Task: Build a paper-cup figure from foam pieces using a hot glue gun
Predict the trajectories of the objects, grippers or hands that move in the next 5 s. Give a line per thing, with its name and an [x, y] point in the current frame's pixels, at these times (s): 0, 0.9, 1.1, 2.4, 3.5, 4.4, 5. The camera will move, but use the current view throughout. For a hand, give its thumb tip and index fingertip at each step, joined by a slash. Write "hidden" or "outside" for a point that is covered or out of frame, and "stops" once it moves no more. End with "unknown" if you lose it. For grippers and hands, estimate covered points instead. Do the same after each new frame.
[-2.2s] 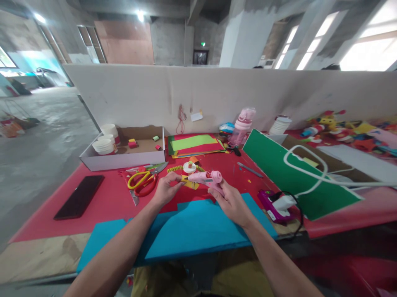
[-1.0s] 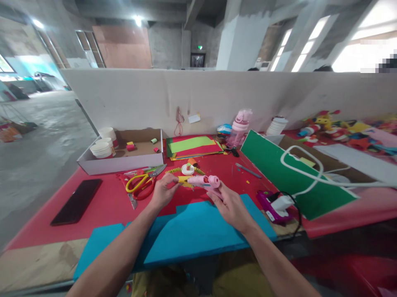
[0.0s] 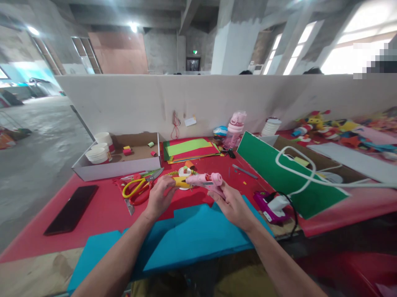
pink hot glue gun: [209, 180] [208, 180] [209, 180] [211, 180] [216, 178] [226, 169] [232, 175]
left hand: [176, 186]/[176, 185] [177, 186]/[177, 185] [177, 187]/[177, 185] [177, 187]/[178, 185] [177, 186]/[176, 183] [170, 181]/[167, 175] [169, 181]/[167, 177]
right hand: [210, 191]/[206, 180] [210, 191]/[206, 180] [211, 191]/[207, 181] [213, 190]/[210, 181] [217, 186]/[215, 185] [223, 172]/[225, 176] [192, 165]/[187, 174]

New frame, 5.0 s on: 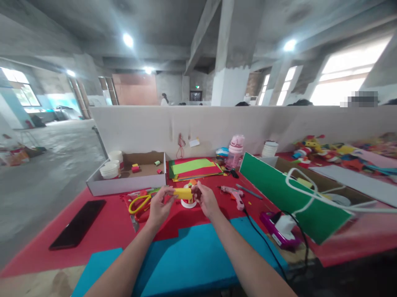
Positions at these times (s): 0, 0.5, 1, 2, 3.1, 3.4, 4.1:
right hand: [198, 181]/[192, 190] [193, 191]/[188, 191] [190, 193]/[185, 192] [188, 196]/[184, 193] stops

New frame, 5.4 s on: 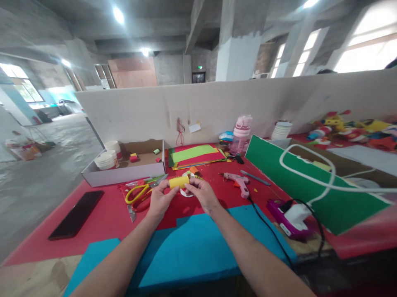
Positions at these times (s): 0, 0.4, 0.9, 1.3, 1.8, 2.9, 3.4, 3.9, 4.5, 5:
left hand: [178, 187]/[176, 187] [176, 186]/[174, 185] [177, 188]/[175, 187] [176, 186]/[173, 188] [178, 187]/[175, 187] [181, 192]/[179, 190] [181, 189]/[181, 185] [172, 181]/[179, 185] [177, 186]/[178, 188] [175, 186]/[173, 182]
right hand: [184, 184]/[183, 185] [188, 180]/[185, 179] [187, 182]/[184, 184] [192, 178]/[188, 177] [190, 178]/[186, 182] [182, 187]/[183, 188] [183, 186]/[185, 191] [185, 185]/[187, 190] [183, 186]/[186, 192] [186, 182]/[186, 183]

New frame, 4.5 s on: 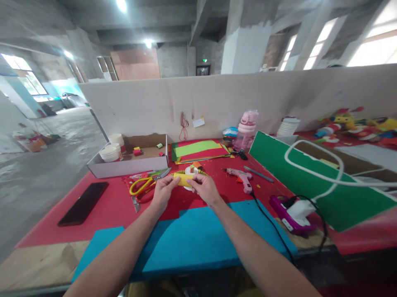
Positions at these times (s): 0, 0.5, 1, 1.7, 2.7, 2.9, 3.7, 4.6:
rolled yellow foam piece: [184, 180] [186, 173] [183, 173] [181, 179] [185, 185] [185, 186] stops
left hand: [181, 179]/[181, 181] [179, 179]/[177, 175] [177, 179]/[179, 178] [178, 182]/[175, 177] [184, 187]/[181, 187] [186, 191]/[184, 189] [184, 192]/[183, 196] [184, 192]/[182, 193]
right hand: [187, 179]/[190, 186] [190, 175]/[190, 177] [198, 170]/[191, 174] [194, 172]/[190, 172] [187, 186]/[184, 182] [190, 189]/[184, 186] [190, 192]/[184, 189] [193, 191]/[184, 187]

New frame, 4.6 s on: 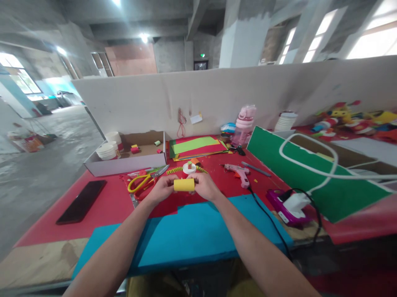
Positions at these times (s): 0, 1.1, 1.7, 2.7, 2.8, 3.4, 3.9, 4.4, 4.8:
left hand: [182, 188]/[180, 189] [176, 194]/[179, 196] [180, 195]/[182, 196] [181, 192]/[180, 196] [181, 190]/[179, 196] [180, 196]/[181, 196] [177, 192]/[177, 196] [180, 190]/[178, 195] [178, 189]/[177, 194]
right hand: [191, 187]/[182, 183] [188, 188]/[181, 185] [190, 189]/[182, 186] [190, 189]/[182, 185] [190, 189]/[182, 185] [190, 191]/[183, 188] [192, 187]/[190, 187] [189, 189]/[183, 187] [191, 187]/[185, 185]

